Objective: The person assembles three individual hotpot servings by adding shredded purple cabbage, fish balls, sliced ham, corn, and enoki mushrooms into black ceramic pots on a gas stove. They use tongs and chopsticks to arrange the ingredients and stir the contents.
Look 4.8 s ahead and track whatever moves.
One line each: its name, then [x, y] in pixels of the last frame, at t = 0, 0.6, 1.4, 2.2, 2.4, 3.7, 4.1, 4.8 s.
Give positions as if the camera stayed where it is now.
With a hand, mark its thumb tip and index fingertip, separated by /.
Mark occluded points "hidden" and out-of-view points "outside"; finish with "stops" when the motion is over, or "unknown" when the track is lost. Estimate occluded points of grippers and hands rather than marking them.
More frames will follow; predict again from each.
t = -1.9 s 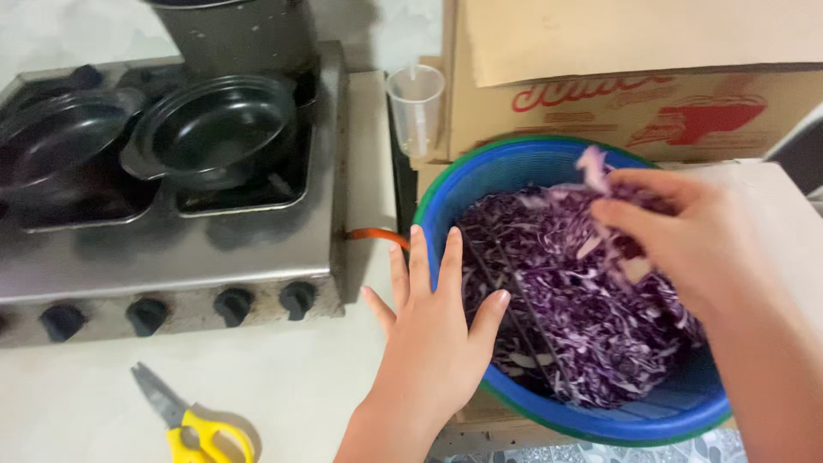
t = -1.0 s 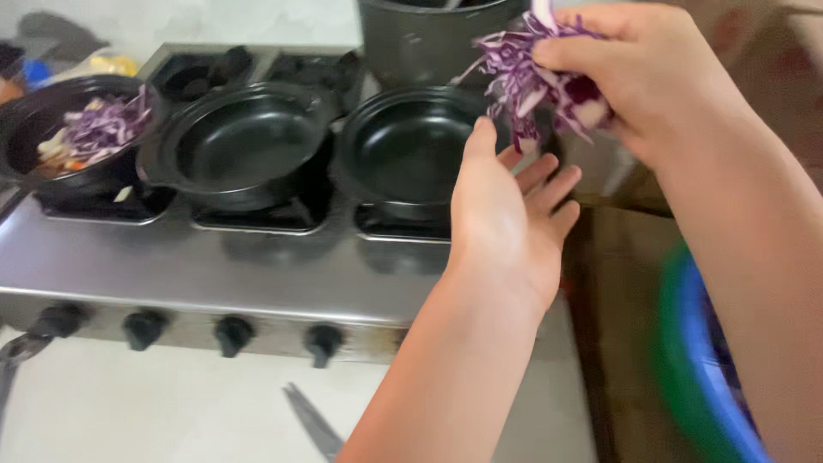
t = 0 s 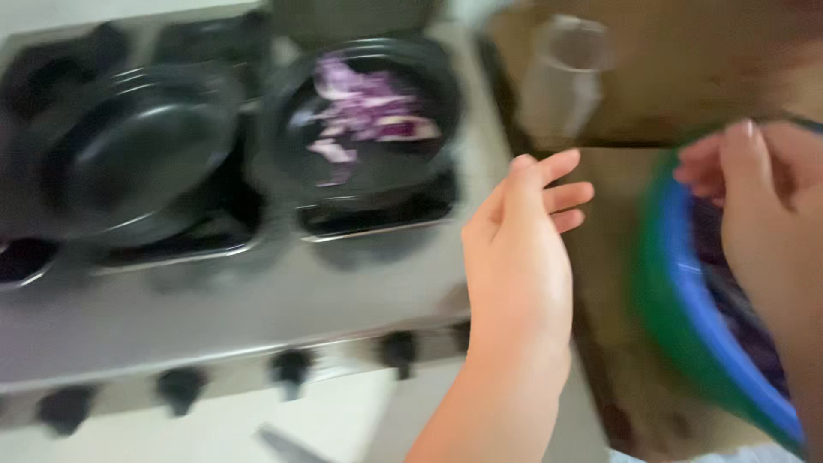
handful of shredded purple cabbage: hidden hidden outside [451, 13] [360, 91] [582, 167] hidden hidden
left hand: [525, 159]/[577, 160] outside/[771, 236] [806, 282]/[749, 248] [412, 145]/[426, 134] [343, 138]/[371, 140] outside outside outside
right hand: [727, 139]/[694, 163] [809, 339]/[799, 300] outside [420, 50]/[414, 24] [395, 100]/[377, 61] [797, 385]/[801, 281] [784, 344]/[818, 261] outside

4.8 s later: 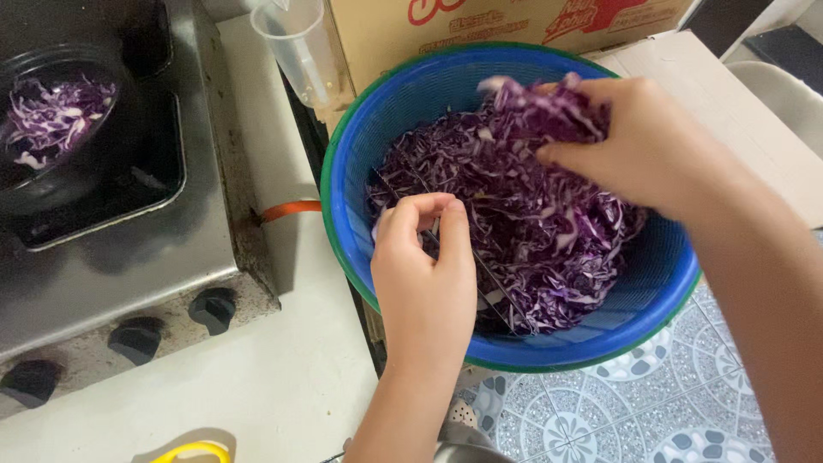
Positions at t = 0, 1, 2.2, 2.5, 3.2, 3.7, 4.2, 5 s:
large handful of shredded purple cabbage: [547, 118] outside outside outside outside outside [93, 8] hidden
left hand: [456, 206]/[451, 208] [364, 111]/[423, 131] outside outside [7, 204]/[28, 196] outside outside outside
right hand: [542, 156]/[560, 101] outside outside outside unknown

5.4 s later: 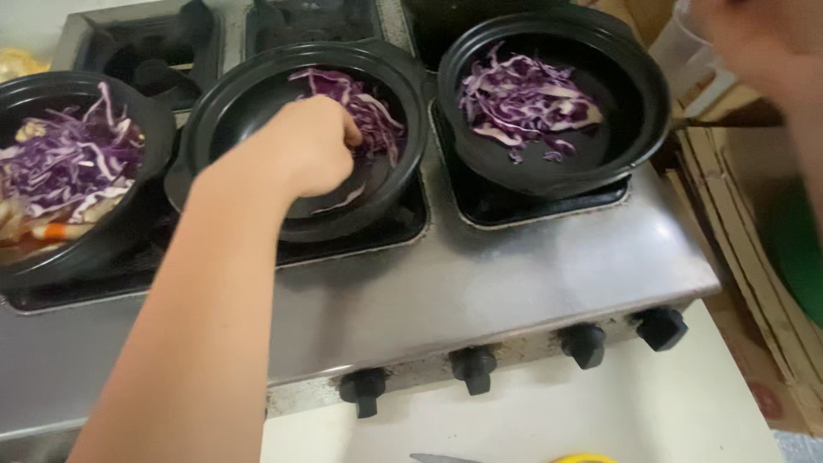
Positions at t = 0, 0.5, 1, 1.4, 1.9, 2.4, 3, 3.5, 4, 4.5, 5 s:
large handful of shredded purple cabbage: hidden [774, 43] outside hidden hidden hidden hidden hidden hidden hidden hidden
left hand: [335, 156]/[363, 141] [558, 130]/[548, 127] outside outside outside outside outside outside [201, 433]/[230, 416] [315, 415]/[336, 392] [324, 386]/[346, 365]
right hand: outside [761, 40]/[754, 33] outside outside outside outside outside outside [263, 449]/[270, 440] [391, 439]/[395, 409] [398, 378]/[410, 387]

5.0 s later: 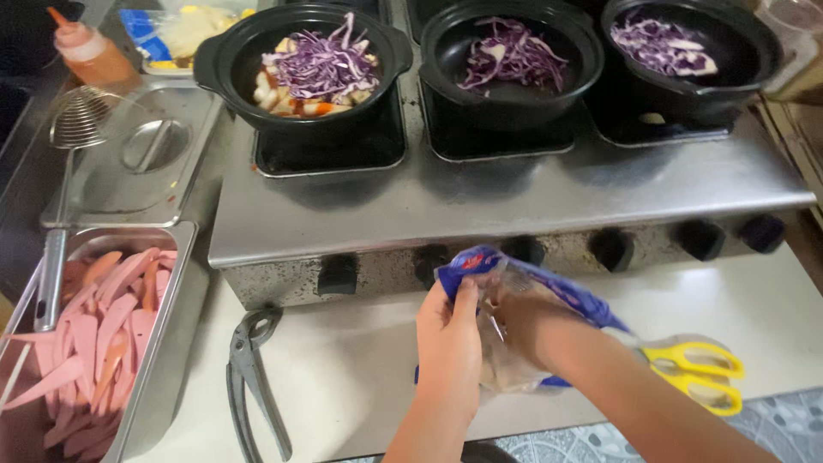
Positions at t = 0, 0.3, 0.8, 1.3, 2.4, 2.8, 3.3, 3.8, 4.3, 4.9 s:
blue and clear plastic bag of fish balls: [517, 315] [516, 326] [493, 305] [489, 279] [492, 295] [500, 291] [509, 283] [508, 279] [510, 286] [506, 301]
handful of fish balls: hidden hidden [506, 254] [484, 81] [472, 69] stops
handful of fish balls: hidden hidden hidden hidden hidden hidden [537, 157] [474, 85] stops
left hand: [469, 281]/[484, 268] [468, 280]/[487, 271] [428, 270]/[439, 256] [423, 258]/[439, 257] [444, 264]/[452, 270] [433, 262]/[445, 278] [439, 250]/[450, 264] [444, 248]/[449, 266] [450, 252]/[452, 268] [448, 260]/[453, 277]
right hand: [501, 310]/[506, 324] [510, 345]/[503, 324] [502, 264]/[492, 254] [502, 67]/[495, 50] [459, 303]/[454, 316] [474, 302]/[457, 301] [538, 172]/[527, 165] [529, 71]/[520, 59] [475, 336]/[470, 335] [494, 311]/[498, 312]

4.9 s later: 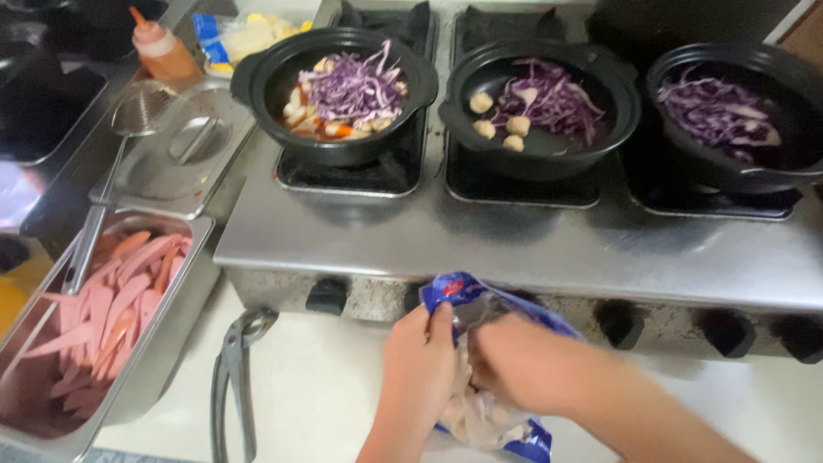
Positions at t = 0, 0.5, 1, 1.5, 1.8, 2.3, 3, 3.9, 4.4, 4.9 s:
blue and clear plastic bag of fish balls: [491, 370] [504, 356] [508, 367] [512, 383] [509, 378] [504, 361] [503, 367] [591, 411] [706, 383] [670, 369]
handful of fish balls: hidden [539, 139] [555, 126] stops
left hand: [446, 307]/[450, 323] [453, 297]/[459, 315] [465, 311]/[461, 324] [480, 319]/[477, 336] [472, 321]/[467, 338] [463, 316]/[463, 328] [461, 302]/[463, 320] [554, 367]/[555, 365] [652, 351]/[649, 356] [614, 324]/[616, 343]
right hand: [486, 370]/[492, 370] [537, 123]/[532, 109] [486, 413]/[496, 413] [468, 410]/[477, 391] [470, 422]/[476, 404] [465, 410]/[468, 396] [528, 97]/[537, 92] [534, 427]/[532, 396] [639, 381]/[633, 373] [658, 385]/[654, 374]

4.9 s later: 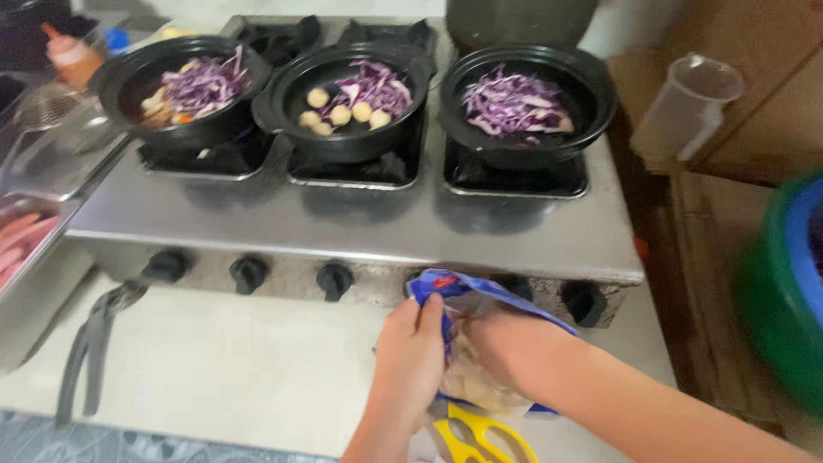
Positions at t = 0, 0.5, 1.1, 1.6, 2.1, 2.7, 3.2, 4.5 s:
blue and clear plastic bag of fish balls: [486, 341] [496, 346] [488, 351] [498, 343] [505, 345] [509, 351] stops
handful of fish balls: hidden [565, 72] [503, 139] stops
handful of fish balls: hidden hidden hidden hidden hidden [522, 246] [544, 140] [544, 140]
left hand: [436, 298]/[446, 318] [442, 292]/[454, 307] [446, 291]/[453, 315] [473, 311]/[469, 321] [475, 316]/[476, 328] [453, 303]/[453, 322] [453, 300]/[453, 321] [469, 323]/[469, 323]
right hand: [503, 364]/[506, 354] [551, 86]/[544, 74] [513, 317]/[499, 322] [462, 385]/[467, 374] [511, 386]/[514, 384] [539, 262]/[534, 261] [563, 173]/[564, 169] [471, 384]/[482, 384]

